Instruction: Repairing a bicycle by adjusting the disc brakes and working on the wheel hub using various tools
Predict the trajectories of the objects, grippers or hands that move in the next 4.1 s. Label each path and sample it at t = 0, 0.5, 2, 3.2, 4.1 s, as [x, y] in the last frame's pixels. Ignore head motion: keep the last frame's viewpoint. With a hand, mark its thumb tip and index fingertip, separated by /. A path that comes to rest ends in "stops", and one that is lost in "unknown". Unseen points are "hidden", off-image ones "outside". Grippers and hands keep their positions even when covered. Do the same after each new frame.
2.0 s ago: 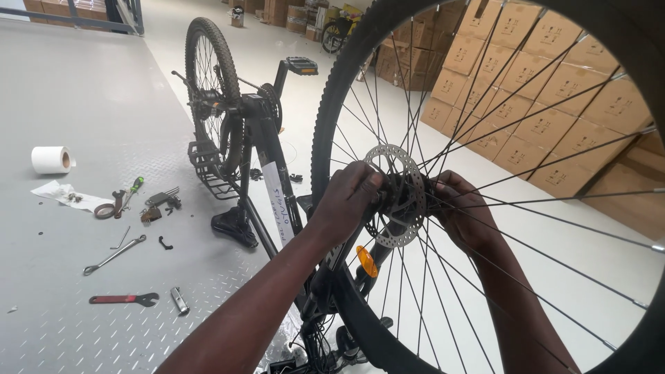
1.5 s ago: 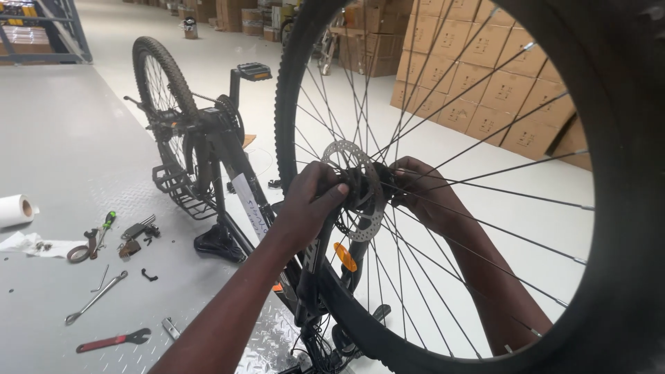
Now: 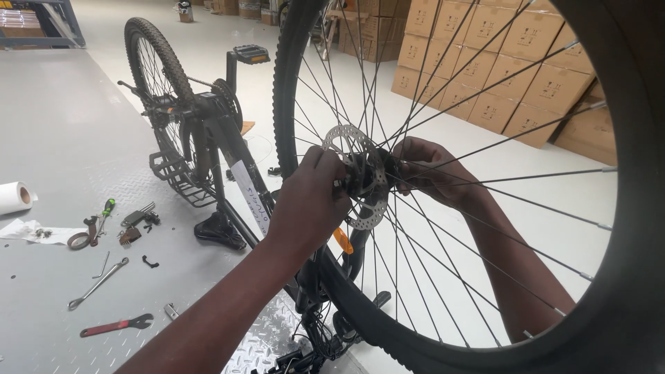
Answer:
left hand: [336, 192]/[337, 178] [337, 196]/[338, 177] [329, 149]/[325, 176] [338, 192]/[333, 175] [339, 191]/[332, 182]

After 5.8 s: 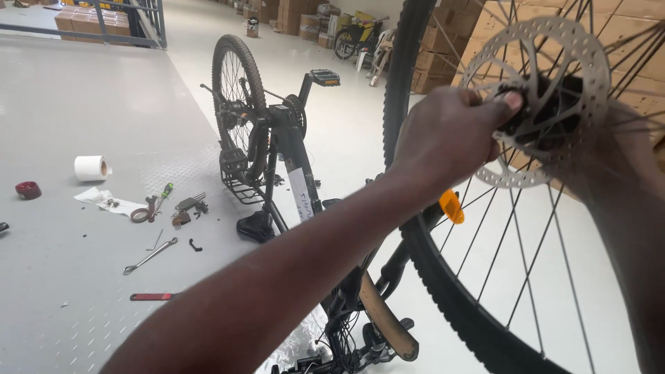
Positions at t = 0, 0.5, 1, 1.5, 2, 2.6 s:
bicycle front wheel with disc rotor and orange reflector: [549, 106] [473, 21] [313, 5] [214, 243] [204, 240] [196, 228]
left hand: [516, 95]/[499, 141] [416, 8]/[424, 29] outside/[266, 17] [176, 238]/[182, 250] [173, 229]/[176, 239] [140, 164]/[149, 184]

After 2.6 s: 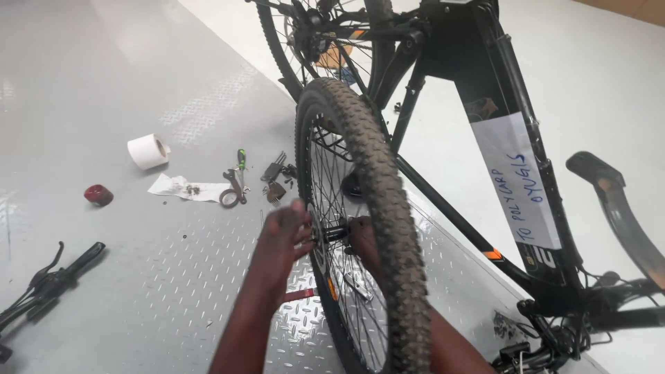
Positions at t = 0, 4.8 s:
bicycle front wheel with disc rotor and orange reflector: [339, 233] [273, 234]
left hand: [304, 202]/[301, 214] [237, 200]/[241, 200]

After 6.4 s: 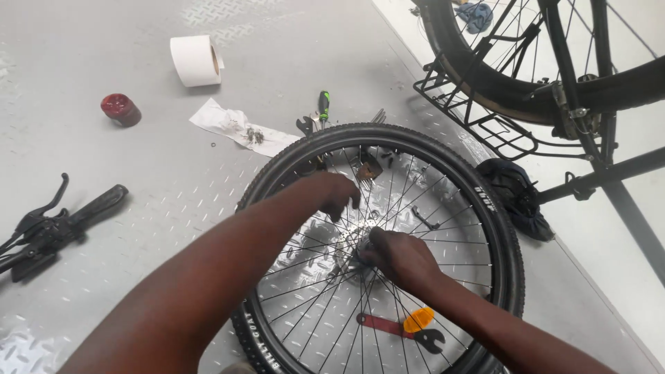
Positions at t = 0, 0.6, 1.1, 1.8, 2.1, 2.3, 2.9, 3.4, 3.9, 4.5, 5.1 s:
bicycle front wheel with disc rotor and orange reflector: [366, 252] [372, 252] [383, 269] [392, 267] [392, 268] [391, 273] [385, 279] stops
small metal axle nut: [399, 263] [399, 263] [399, 263] [399, 263] [399, 263] [399, 263] [399, 263] [399, 263] [390, 273] hidden hidden
left hand: [336, 218]/[354, 205] [374, 267]/[375, 248] [390, 280]/[389, 264] [392, 278]/[400, 261] [396, 279]/[398, 263] [393, 285]/[396, 269] [376, 288]/[375, 275] [376, 294]/[389, 273] [368, 300]/[388, 285] [381, 316]/[406, 286] [397, 289]/[393, 277]
right hand: [370, 257]/[375, 244] [384, 267]/[375, 253] [394, 272]/[392, 264] [434, 273]/[424, 255] [427, 282]/[421, 259] [425, 291]/[420, 267] [403, 285]/[399, 269] [415, 271]/[399, 252] [422, 266]/[408, 254] [419, 276]/[404, 266] [416, 282]/[398, 267]

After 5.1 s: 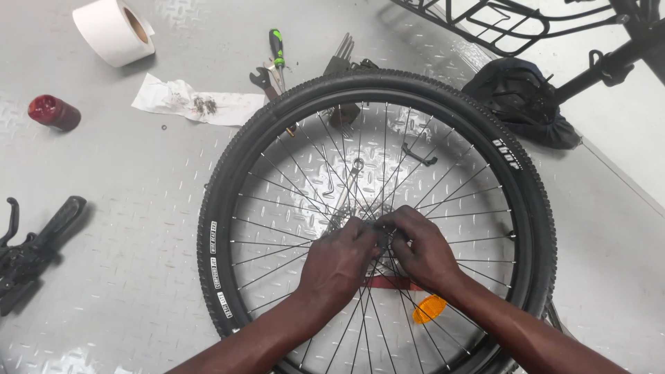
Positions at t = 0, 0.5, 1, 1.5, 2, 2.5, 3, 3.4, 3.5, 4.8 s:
small metal axle nut: hidden [372, 242] [376, 229] [367, 240] [369, 241] [372, 240] [364, 240] hidden hidden hidden
left hand: [379, 249]/[372, 236] [367, 247]/[366, 237] [367, 239]/[370, 230] [347, 231]/[346, 222] [364, 247]/[381, 232] [370, 249]/[375, 232] [363, 252]/[362, 247] [350, 278]/[349, 271] [350, 290]/[351, 284] outside/[488, 373]
right hand: [402, 236]/[378, 223] [389, 247]/[369, 228] [370, 244]/[369, 238] [377, 247]/[374, 241] [383, 248]/[382, 240] [381, 251]/[370, 233] [373, 249]/[363, 237] [371, 248]/[362, 238] [371, 247]/[359, 237] outside

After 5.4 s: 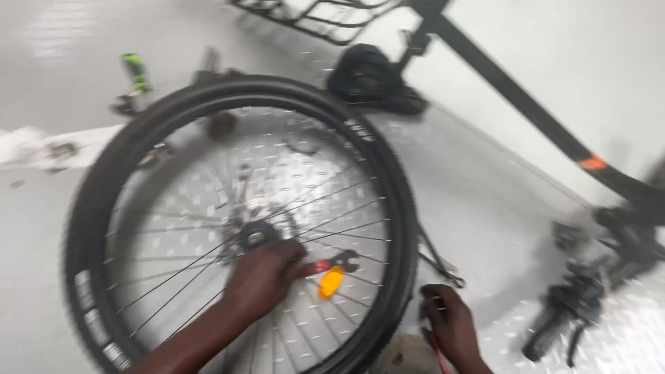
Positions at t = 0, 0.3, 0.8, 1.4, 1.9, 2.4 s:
long offset ring wrench: [436, 260] [436, 260] [436, 260] [436, 260] [423, 226] [428, 229]
left hand: [309, 268]/[306, 259] [293, 274]/[314, 270] [292, 304]/[310, 265] [293, 289]/[308, 270] [286, 290]/[307, 272] [295, 294]/[313, 279]
right hand: [432, 306]/[426, 294] [469, 329]/[474, 316] [463, 303]/[468, 292] [435, 281]/[437, 269] [429, 263]/[431, 235] [417, 278]/[423, 244]

